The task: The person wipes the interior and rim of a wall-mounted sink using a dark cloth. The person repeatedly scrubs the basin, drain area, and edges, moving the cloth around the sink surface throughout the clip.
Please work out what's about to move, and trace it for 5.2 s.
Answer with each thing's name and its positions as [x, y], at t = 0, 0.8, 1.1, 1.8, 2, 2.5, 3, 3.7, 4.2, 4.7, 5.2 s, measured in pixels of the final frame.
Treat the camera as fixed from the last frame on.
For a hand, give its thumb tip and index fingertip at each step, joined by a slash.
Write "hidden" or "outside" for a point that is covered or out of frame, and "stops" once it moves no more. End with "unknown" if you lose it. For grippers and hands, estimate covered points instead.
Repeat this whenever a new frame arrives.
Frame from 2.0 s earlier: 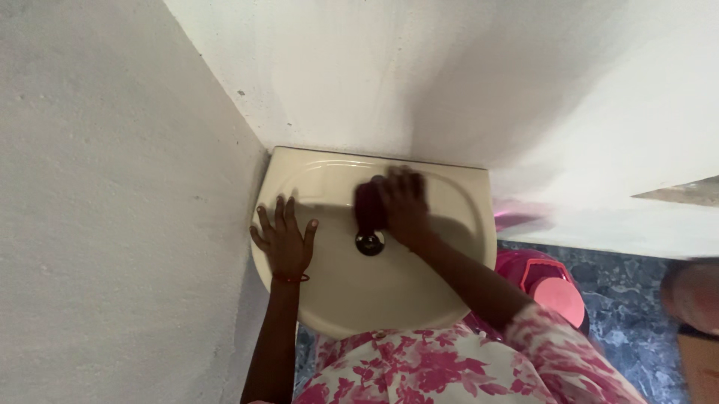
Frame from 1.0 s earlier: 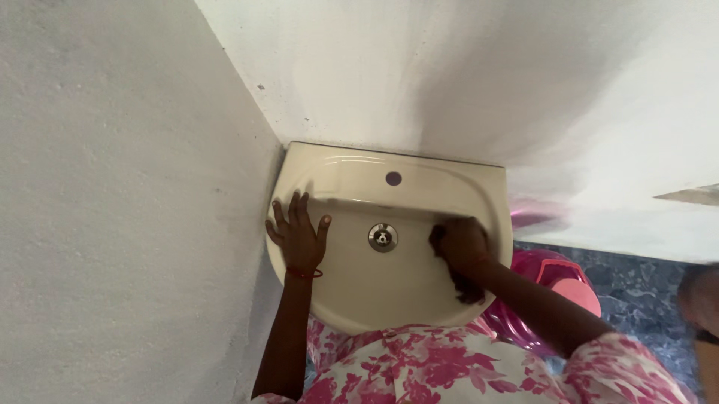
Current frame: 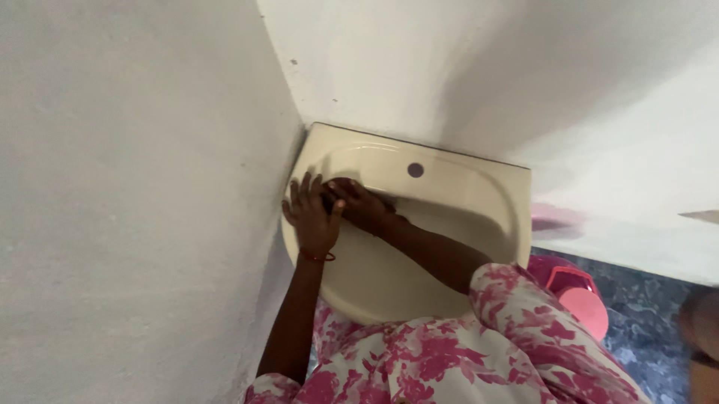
dark maroon cloth: [351, 199] [469, 265] [467, 209] [337, 171] [383, 184] [427, 194] [326, 179] [446, 195] [327, 172] [439, 200] [411, 196]
right hand: [336, 208]/[324, 192] [466, 268]/[458, 226] [457, 223]/[472, 179] [337, 194]/[325, 167] [374, 208]/[387, 167] [416, 198]/[446, 171] [323, 200]/[308, 166] [442, 200]/[466, 176] [329, 206]/[302, 167] [439, 202]/[451, 177] [399, 197]/[422, 172]

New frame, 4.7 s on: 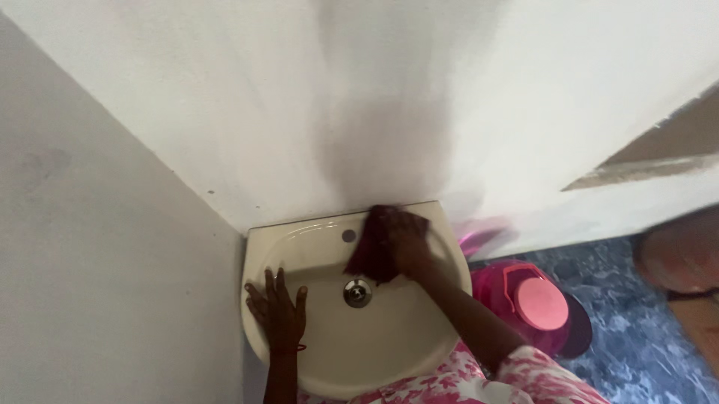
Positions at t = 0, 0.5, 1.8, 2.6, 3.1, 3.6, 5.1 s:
dark maroon cloth: [384, 241] [358, 248] [381, 237] [347, 250] [425, 237] [459, 278] [475, 319]
left hand: [305, 288]/[278, 270] [297, 289]/[270, 272] [300, 289]/[274, 273] [301, 292]/[274, 276] [307, 292]/[286, 276] [328, 336]/[309, 317] [400, 358]/[389, 346]
right hand: [385, 243]/[386, 217] [347, 254]/[358, 224] [360, 229]/[386, 202] [326, 260]/[320, 235] [412, 224]/[422, 202] [456, 270]/[478, 241] [471, 330]/[451, 314]

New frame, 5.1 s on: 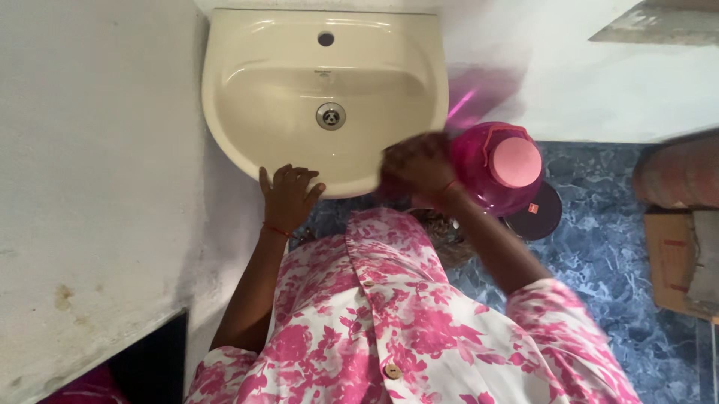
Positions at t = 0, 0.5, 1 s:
dark maroon cloth: [409, 168] [397, 180] [292, 202]
left hand: [321, 185]/[314, 175] [312, 197]/[307, 177] [258, 185]/[251, 164]
right hand: [402, 179]/[386, 159] [372, 196]/[363, 177] [272, 209]/[265, 162]

